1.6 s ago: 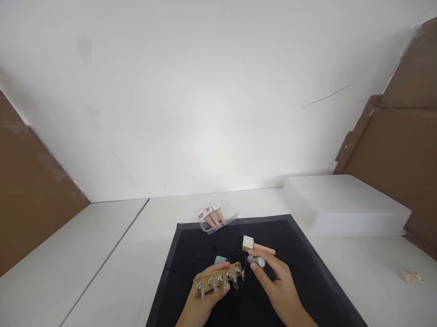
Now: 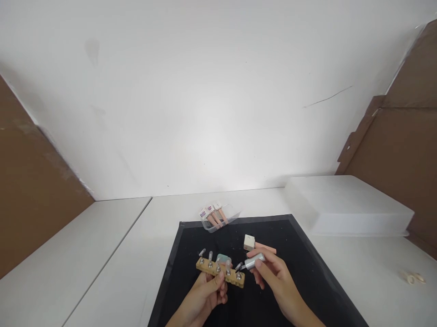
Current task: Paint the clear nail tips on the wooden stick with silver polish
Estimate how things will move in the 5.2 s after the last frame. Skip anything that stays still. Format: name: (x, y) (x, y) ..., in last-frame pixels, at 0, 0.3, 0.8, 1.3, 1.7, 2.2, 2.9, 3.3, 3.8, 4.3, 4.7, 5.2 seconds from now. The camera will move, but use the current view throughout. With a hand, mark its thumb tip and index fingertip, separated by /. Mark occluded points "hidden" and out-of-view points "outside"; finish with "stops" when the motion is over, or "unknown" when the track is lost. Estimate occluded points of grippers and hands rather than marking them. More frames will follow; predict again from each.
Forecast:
wooden stick with clear nail tips: (221, 272) (220, 274) (220, 273) (220, 273) (226, 283) (231, 295) (229, 294) (230, 291) (233, 292) (233, 292) (232, 299) (235, 304)
silver nail polish brush cap: (255, 261) (256, 259) (255, 262) (256, 259) (259, 257) (249, 277) (251, 278) (259, 268) (250, 276) (257, 264) (247, 282) (250, 266)
left hand: (224, 270)/(229, 267) (222, 272)/(229, 267) (223, 271)/(229, 265) (222, 272)/(229, 267) (230, 284)/(234, 279) (234, 298)/(237, 291) (231, 294)/(237, 292) (239, 298)/(239, 290) (243, 300)/(240, 289) (243, 304)/(243, 289) (242, 313)/(241, 298) (243, 323)/(244, 303)
right hand: (254, 258)/(246, 259) (256, 256)/(248, 255) (255, 260)/(247, 259) (254, 256)/(249, 255) (258, 254)/(251, 252) (251, 280)/(242, 275) (251, 279)/(242, 276) (259, 262)/(253, 265) (248, 271)/(243, 276) (255, 258)/(249, 261) (247, 280)/(239, 282) (250, 264)/(244, 263)

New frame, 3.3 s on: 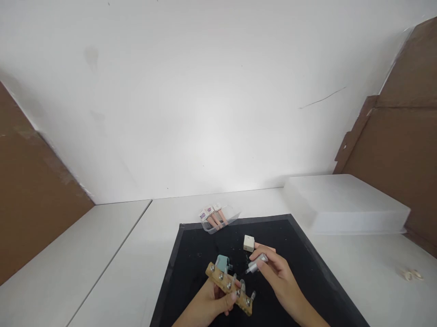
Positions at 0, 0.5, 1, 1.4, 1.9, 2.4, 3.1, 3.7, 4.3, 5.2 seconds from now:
wooden stick with clear nail tips: (229, 288) (232, 288) (232, 288) (232, 295) (234, 300) (229, 296) (225, 296) (224, 299) (229, 303) (229, 304)
silver nail polish brush cap: (257, 263) (249, 272) (255, 260) (246, 278) (248, 262) (246, 273) (244, 277) (246, 272) (249, 267) (247, 265)
left hand: (238, 294)/(239, 286) (242, 295)/(239, 286) (242, 299)/(242, 286) (241, 308)/(240, 294) (242, 318)/(243, 299) (230, 307)/(242, 302) (225, 311)/(239, 307) (224, 314)/(239, 315) (235, 326)/(246, 322) outside
right hand: (257, 258)/(251, 261) (246, 267)/(242, 272) (253, 254)/(248, 258) (245, 275)/(238, 278) (249, 261)/(243, 260) (249, 276)/(239, 270) (251, 286)/(239, 274) (248, 277)/(238, 268) (252, 271)/(242, 263) (247, 269)/(240, 263)

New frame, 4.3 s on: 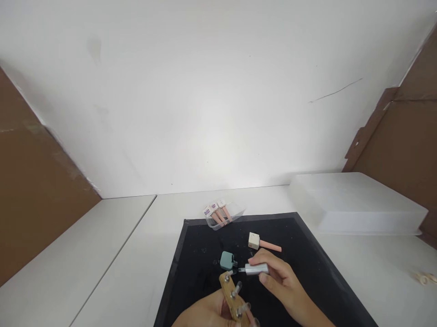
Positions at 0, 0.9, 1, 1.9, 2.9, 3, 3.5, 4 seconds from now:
wooden stick with clear nail tips: (236, 305) (235, 307) (235, 309) (242, 318) (241, 317) (239, 311) (238, 295) (235, 288)
left hand: outside/(253, 326) outside outside outside outside outside (246, 303)/(250, 294) (246, 296)/(244, 286)
right hand: (260, 274)/(249, 264) (254, 270)/(246, 263) (256, 265)/(248, 260) (255, 260)/(250, 274) (253, 256)/(255, 275) (254, 254)/(255, 273) (256, 257)/(250, 265) (249, 272)/(257, 281)

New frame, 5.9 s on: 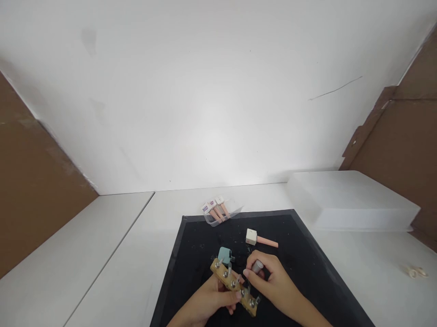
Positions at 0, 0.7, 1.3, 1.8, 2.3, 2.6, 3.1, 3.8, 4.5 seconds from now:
left hand: (244, 295)/(242, 283) (243, 290)/(243, 280) (244, 289)/(241, 279) (242, 286)/(239, 277) (242, 285)/(240, 277) stops

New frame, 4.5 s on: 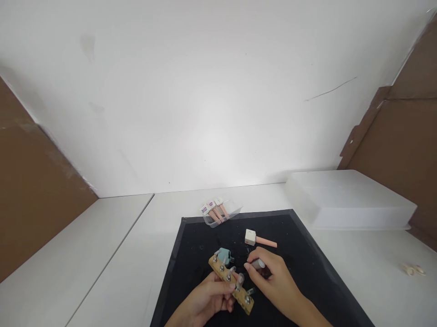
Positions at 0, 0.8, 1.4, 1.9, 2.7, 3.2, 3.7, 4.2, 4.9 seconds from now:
silver nail polish brush cap: (257, 265) (253, 274) (254, 270) (257, 271) (258, 264) (253, 269) (257, 260) (253, 270) (254, 267)
right hand: (247, 263)/(248, 269) (244, 275)/(245, 278) (247, 267)/(245, 271) (245, 273)/(247, 277) (247, 263)/(249, 270) (244, 271)/(247, 276) (247, 260)/(250, 268) (245, 273)/(245, 277) (246, 265)/(246, 270)

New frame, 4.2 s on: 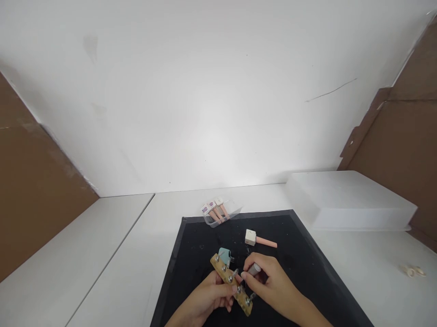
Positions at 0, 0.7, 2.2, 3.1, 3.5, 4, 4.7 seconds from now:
right hand: (244, 273)/(245, 278) (245, 266)/(246, 271) (247, 267)/(246, 271) (246, 263)/(248, 271) (244, 272)/(248, 279) (244, 272)/(245, 279) (247, 263)/(254, 274)

